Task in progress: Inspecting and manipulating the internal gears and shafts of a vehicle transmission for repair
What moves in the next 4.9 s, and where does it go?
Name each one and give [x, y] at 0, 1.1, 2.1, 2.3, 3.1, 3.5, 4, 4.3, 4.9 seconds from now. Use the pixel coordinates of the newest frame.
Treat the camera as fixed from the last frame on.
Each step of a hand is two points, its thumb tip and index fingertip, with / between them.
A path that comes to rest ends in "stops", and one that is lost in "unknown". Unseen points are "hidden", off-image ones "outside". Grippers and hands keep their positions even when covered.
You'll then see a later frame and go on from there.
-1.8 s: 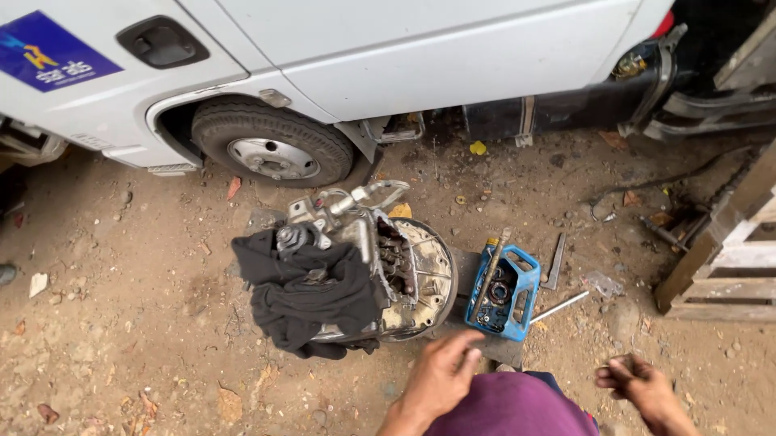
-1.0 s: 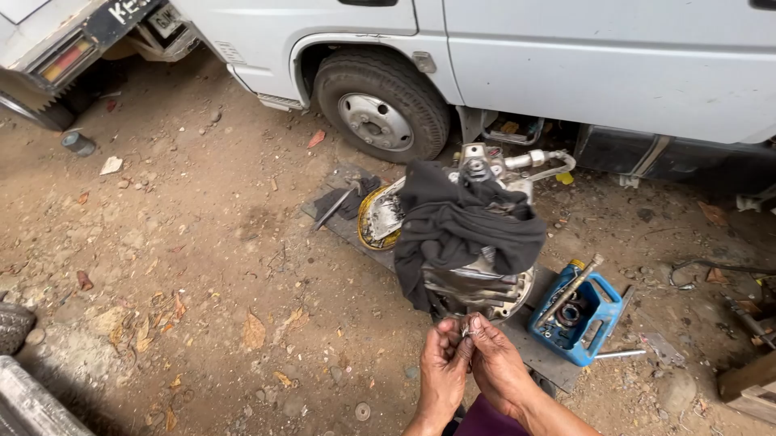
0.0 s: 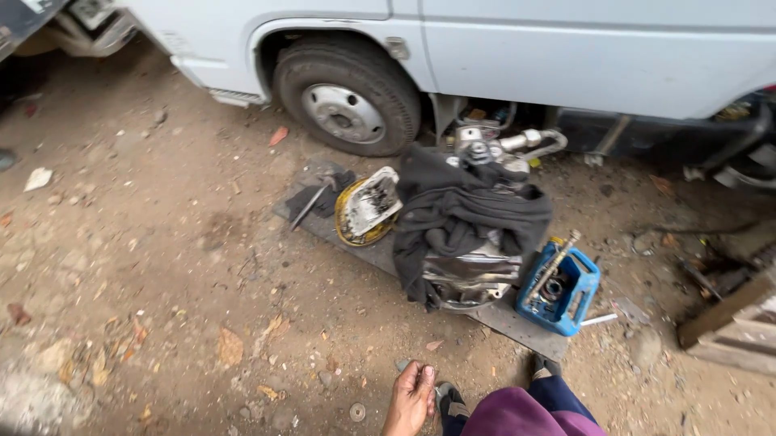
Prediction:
thin metal scraper blade: hidden [639, 318] [623, 318] [654, 300] [655, 289] hidden hidden hidden hidden
left hand: [430, 368]/[435, 376] [634, 336]/[630, 326] [605, 323]/[603, 323] [643, 325]/[644, 325] [642, 291]/[633, 289] [612, 253]/[605, 255] [581, 211]/[581, 209] [572, 202]/[571, 201] [569, 203]/[571, 199]

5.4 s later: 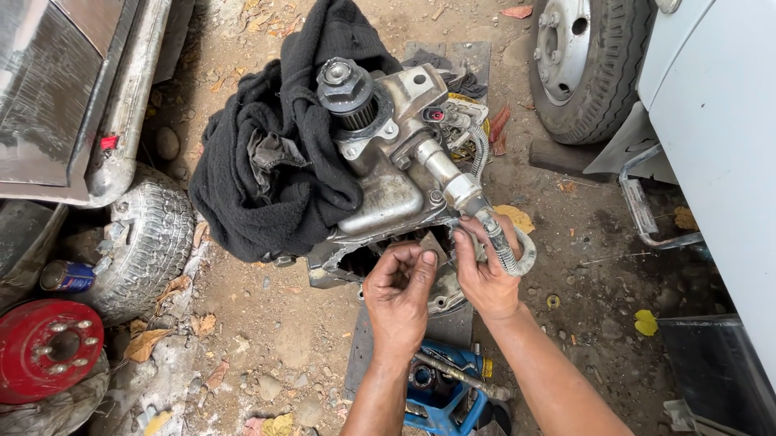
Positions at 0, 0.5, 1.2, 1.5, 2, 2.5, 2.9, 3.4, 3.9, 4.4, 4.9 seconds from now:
thin metal scraper blade: [432, 246] [433, 256] [441, 269] [427, 233] [425, 240] [421, 237] [422, 236] [425, 239] hidden hidden hidden
left hand: [432, 256]/[429, 257] [433, 273]/[421, 247] [431, 276]/[432, 273] [418, 236]/[420, 230] [417, 243]/[423, 239] [412, 244]/[417, 242] [418, 243]/[420, 241] [416, 245]/[422, 241] [426, 239]/[433, 236] [426, 236]/[431, 230] [429, 233]/[434, 227]
right hand: [453, 231]/[459, 221] [447, 265]/[444, 267] [442, 282]/[443, 248] [443, 241]/[467, 219] [449, 229]/[462, 216] [449, 224]/[463, 219] [448, 230]/[456, 223] [453, 241]/[460, 238] [472, 242]/[466, 242] [471, 236]/[457, 241] [460, 229]/[465, 223]

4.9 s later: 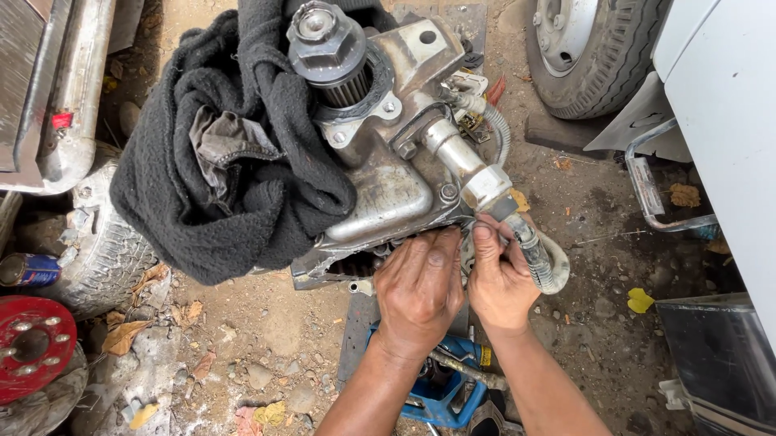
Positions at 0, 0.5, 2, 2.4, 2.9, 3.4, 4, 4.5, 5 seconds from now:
right hand: [483, 228]/[489, 220] [466, 229]/[475, 245] [461, 221]/[468, 218] [470, 218]/[470, 219] [469, 220]/[471, 215] [470, 221]/[472, 216] [474, 224]/[476, 221] [465, 229]/[468, 224] [490, 240]/[474, 242]

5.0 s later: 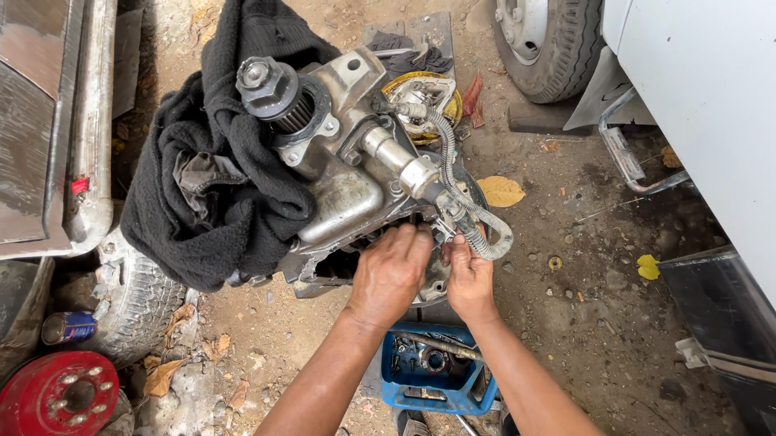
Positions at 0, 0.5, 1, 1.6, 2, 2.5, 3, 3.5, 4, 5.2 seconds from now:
strip of grey gasket sealant: [446, 230] [448, 250] hidden hidden hidden hidden hidden hidden hidden hidden
left hand: [418, 238]/[425, 228] [415, 237]/[421, 227] [417, 237]/[423, 229] [419, 239]/[428, 226] [418, 243]/[426, 231] [412, 240]/[416, 237] [409, 280]/[405, 278] [422, 251]/[421, 243] [422, 245]/[426, 235] [414, 394]/[419, 393]
right hand: [460, 234]/[447, 238] [474, 223]/[472, 229] [430, 221]/[437, 226] [459, 223]/[450, 228] [452, 221]/[444, 222] [423, 234]/[435, 225] [463, 237]/[460, 240] [611, 298]/[645, 286] [443, 236]/[451, 225] [545, 302]/[555, 292]

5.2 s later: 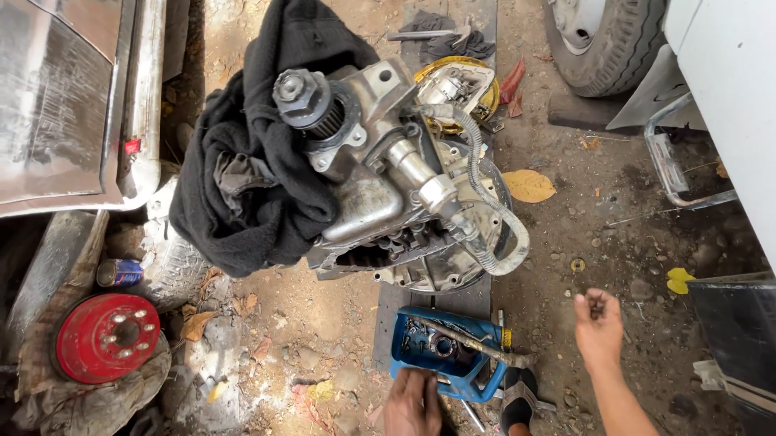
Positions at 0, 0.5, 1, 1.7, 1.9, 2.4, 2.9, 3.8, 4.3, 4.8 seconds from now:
thin metal scraper blade: hidden hidden hidden [390, 254] [390, 256] [389, 267] hidden hidden [417, 196] [413, 199]
left hand: [432, 381]/[437, 381] [425, 403]/[429, 397] [380, 367]/[383, 359] [381, 265]/[380, 263] [379, 263]/[379, 261] [387, 270]/[386, 270] [395, 261]/[400, 258] [405, 204]/[408, 203] [406, 198]/[411, 196] [396, 205]/[409, 198]
right hand: [573, 302]/[585, 293] [486, 283]/[490, 275] [438, 263]/[439, 250] [412, 249]/[415, 254] [412, 245]/[414, 253] [442, 245]/[448, 237] [443, 197]/[439, 194] [450, 210]/[464, 219] [446, 195]/[463, 171] [422, 179]/[438, 169]

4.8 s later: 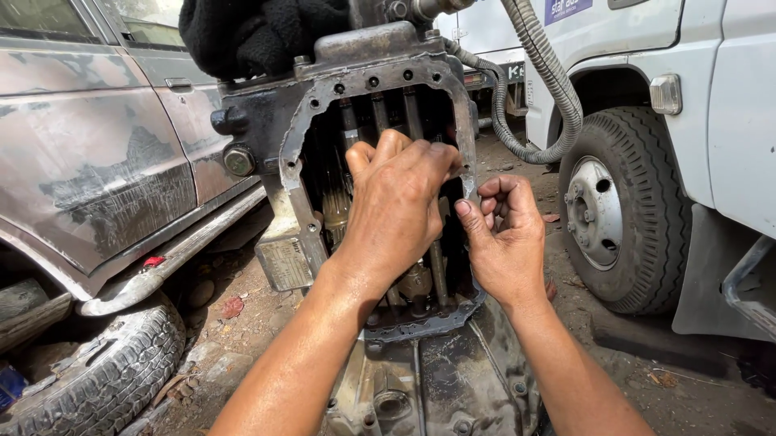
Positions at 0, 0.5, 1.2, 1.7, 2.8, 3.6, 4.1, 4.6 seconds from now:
thin metal scraper blade: [460, 171] hidden hidden hidden [440, 182] [487, 248] hidden hidden
left hand: [435, 183]/[456, 165] [438, 197]/[457, 179] [440, 194]/[458, 193] [443, 198]/[457, 197] [430, 183]/[439, 177] [462, 237]/[478, 235] [371, 87]/[362, 80] [363, 86]/[358, 76]
right hand: [459, 210]/[480, 193] [458, 208]/[476, 191] [453, 203]/[475, 186] [451, 203]/[465, 205] [496, 174]/[492, 187] [562, 253]/[563, 254] [438, 201]/[443, 184] [385, 101]/[391, 87]

